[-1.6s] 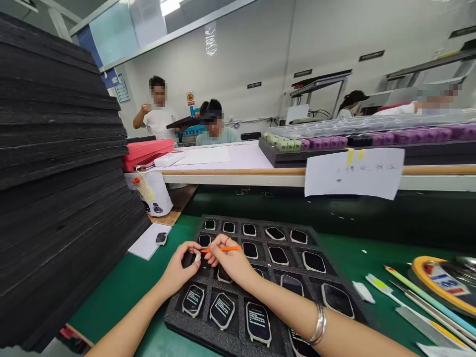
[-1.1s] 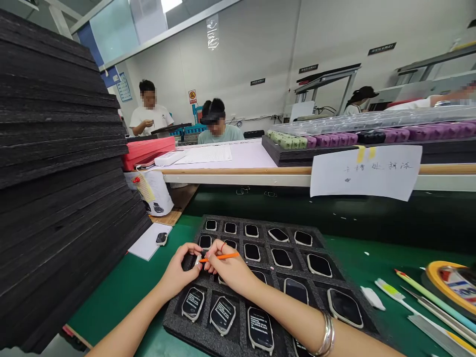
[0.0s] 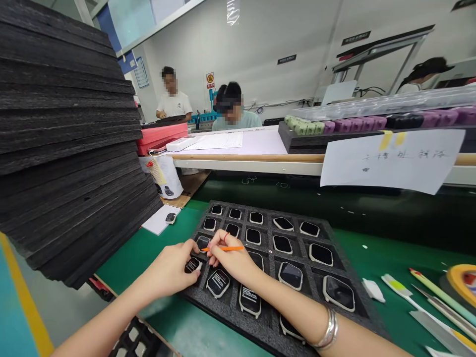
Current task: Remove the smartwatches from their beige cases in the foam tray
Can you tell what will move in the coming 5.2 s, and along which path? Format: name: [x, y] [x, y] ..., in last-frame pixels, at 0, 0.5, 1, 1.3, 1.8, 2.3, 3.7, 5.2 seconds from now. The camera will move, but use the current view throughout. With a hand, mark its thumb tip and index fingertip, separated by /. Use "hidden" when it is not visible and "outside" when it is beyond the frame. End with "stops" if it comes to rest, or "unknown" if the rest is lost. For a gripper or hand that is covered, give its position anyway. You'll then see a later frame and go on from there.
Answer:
orange pry stick: [225, 249] [222, 262] [219, 281] [229, 257] [257, 272] [256, 289] [287, 307] [289, 300]
beige smartwatch: [251, 300] [251, 300] [251, 300] [251, 300] [251, 300] [251, 300] [214, 282] hidden
beige smartwatch: [290, 327] [290, 327] [290, 327] [290, 327] [290, 327] [290, 327] [290, 327] [244, 291]
left hand: [197, 269]/[201, 255] [196, 270]/[201, 257] [195, 271]/[199, 258] [198, 274]/[200, 258] [226, 295]/[225, 274] [217, 284]/[223, 274] [223, 295]/[220, 271] [251, 312]/[248, 276]
right hand: [206, 247]/[210, 247] [205, 263]/[208, 264] [202, 274]/[206, 277] [208, 251]/[211, 256] [229, 261]/[235, 266] [233, 281]/[236, 285] [266, 297]/[262, 292] [266, 291]/[266, 297]

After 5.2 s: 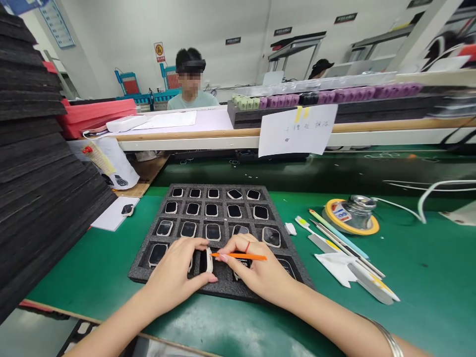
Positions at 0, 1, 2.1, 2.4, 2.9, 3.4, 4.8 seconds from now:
orange pry stick: [239, 256] [281, 244] [346, 225] [334, 231] [309, 237] [305, 239] [312, 210]
beige smartwatch: [206, 261] [241, 266] hidden hidden hidden hidden hidden
beige smartwatch: [285, 269] hidden [270, 274] [264, 272] [264, 271] [261, 274] [252, 249]
left hand: [213, 276]/[208, 247] [243, 279]/[247, 263] [307, 304]/[293, 273] [291, 292]/[289, 273] [279, 282]/[281, 268] [274, 280]/[277, 261] unknown
right hand: [222, 254]/[223, 259] [261, 243]/[260, 256] [310, 217]/[305, 225] [307, 225]/[299, 233] [293, 235]/[286, 248] [287, 239]/[281, 253] [302, 219]/[319, 234]

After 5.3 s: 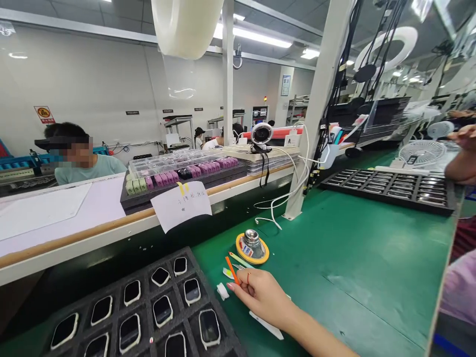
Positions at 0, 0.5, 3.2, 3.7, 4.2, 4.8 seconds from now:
orange pry stick: [233, 271] [226, 306] [244, 341] stops
black foam tray: [130, 327] [130, 327] [133, 340] outside outside outside
beige smartwatch: [210, 328] [210, 328] [195, 279] hidden hidden [197, 343]
right hand: [231, 283]/[250, 294] [226, 316]/[225, 302] [189, 319]/[192, 302] outside outside outside

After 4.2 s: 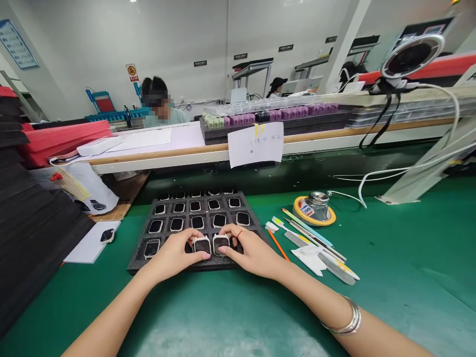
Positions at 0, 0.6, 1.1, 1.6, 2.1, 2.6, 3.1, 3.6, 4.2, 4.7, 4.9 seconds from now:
beige smartwatch: hidden [199, 264] [201, 269] [210, 278] [207, 274] [210, 280] [212, 283] [212, 282] [212, 280] [207, 283] [204, 281]
beige smartwatch: [202, 246] [205, 268] [209, 270] [220, 279] [217, 274] [220, 281] [223, 284] [223, 284] [222, 282] [216, 283] [213, 281]
beige smartwatch: [221, 244] [240, 256] [223, 267] [237, 280] [234, 282] [238, 282] [241, 283] [241, 282] [240, 281] [233, 284] [231, 284]
beige smartwatch: hidden [225, 255] [215, 269] [228, 278] [225, 277] [229, 281] [232, 284] [231, 282] [231, 281] [224, 283] [222, 281]
left hand: [209, 254]/[205, 243] [214, 261]/[221, 262] [222, 257]/[226, 259] [213, 249]/[230, 265] [229, 268]/[230, 263] [251, 310]/[231, 266] [247, 315]/[232, 267] [247, 319]/[233, 270] [242, 315]/[232, 269] [246, 309]/[231, 271] [244, 307]/[230, 269]
right hand: [222, 248]/[220, 239] [238, 251]/[236, 239] [218, 283]/[209, 242] [217, 296]/[214, 235] [217, 294]/[214, 232] [215, 307]/[216, 233] [214, 303]/[213, 240] [213, 304]/[217, 231] [212, 303]/[217, 230] [211, 305]/[212, 239] [214, 326]/[215, 239]

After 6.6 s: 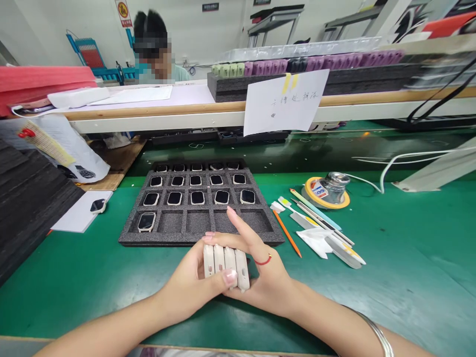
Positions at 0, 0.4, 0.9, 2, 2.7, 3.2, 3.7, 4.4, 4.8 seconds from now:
beige smartwatch: [209, 261] [206, 259] [206, 264] [209, 284] [190, 255] [192, 256] [190, 258] [188, 255] [195, 251]
beige smartwatch: [219, 260] [217, 259] [217, 264] [219, 279] [200, 254] [200, 256] [198, 258] [198, 256] [204, 252]
beige smartwatch: [242, 270] [237, 265] [239, 268] [238, 271] [222, 252] [219, 254] [219, 259] [218, 252] [221, 261]
beige smartwatch: [231, 263] [227, 261] [228, 265] [229, 275] [209, 253] [207, 255] [204, 259] [207, 254] [212, 254]
clear screen film: hidden hidden hidden hidden [223, 252] [235, 228] [211, 221] [220, 252] hidden
left hand: [237, 266]/[230, 250] [248, 279]/[230, 248] [250, 292]/[228, 242] [238, 288]/[241, 256] [217, 240]/[226, 239] [208, 239]/[228, 242] [206, 242]/[226, 241] [207, 239]/[218, 235] [218, 247]/[223, 243]
right hand: [213, 278]/[229, 209] [211, 278]/[226, 213] [210, 282]/[227, 212] [223, 280]/[205, 225] [222, 269]/[227, 257] [247, 248]/[250, 236] [219, 282]/[219, 232] [244, 274]/[224, 271] [215, 286]/[212, 238]

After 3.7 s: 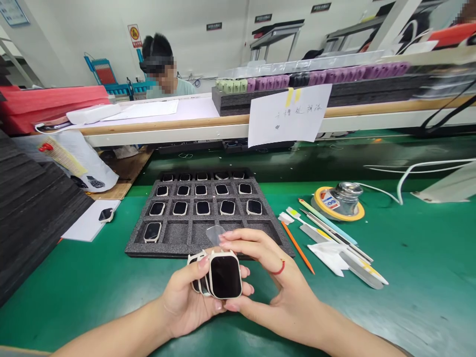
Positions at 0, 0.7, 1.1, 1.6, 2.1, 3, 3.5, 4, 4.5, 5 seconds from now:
beige smartwatch: [196, 273] [194, 269] [200, 265] [198, 269] [199, 261] [204, 278] [204, 282] [203, 281] [202, 273] [199, 269]
beige smartwatch: [204, 274] [204, 271] [210, 267] [205, 273] [209, 266] [212, 276] [210, 279] [211, 281] [212, 273] [211, 273]
beige smartwatch: [225, 277] [224, 268] [228, 278] [225, 274] [236, 253] [262, 235] stops
beige smartwatch: [210, 275] [213, 269] [219, 269] [211, 276] [219, 277] [224, 274] [224, 280] [224, 279] [231, 281] [230, 276]
clear screen film: [216, 235] [227, 268] hidden hidden hidden hidden hidden hidden hidden hidden
clear screen film: hidden hidden hidden hidden hidden [224, 274] [244, 218] [225, 278] hidden hidden
left hand: [212, 257]/[233, 256] [212, 253]/[224, 249] [224, 262]/[229, 258] [211, 252]/[229, 255] [222, 252]/[221, 246] [213, 242]/[231, 262] [216, 246]/[237, 264] [215, 245]/[232, 263] [218, 249]/[233, 266] [220, 250]/[227, 258]
right hand: [226, 300]/[225, 247] [252, 292]/[231, 290] [222, 305]/[218, 253] [226, 294]/[222, 248] [240, 261]/[230, 231] [229, 286]/[229, 286] [264, 233]/[263, 226] [256, 314]/[223, 310] [228, 297]/[223, 258] [232, 285]/[224, 253]

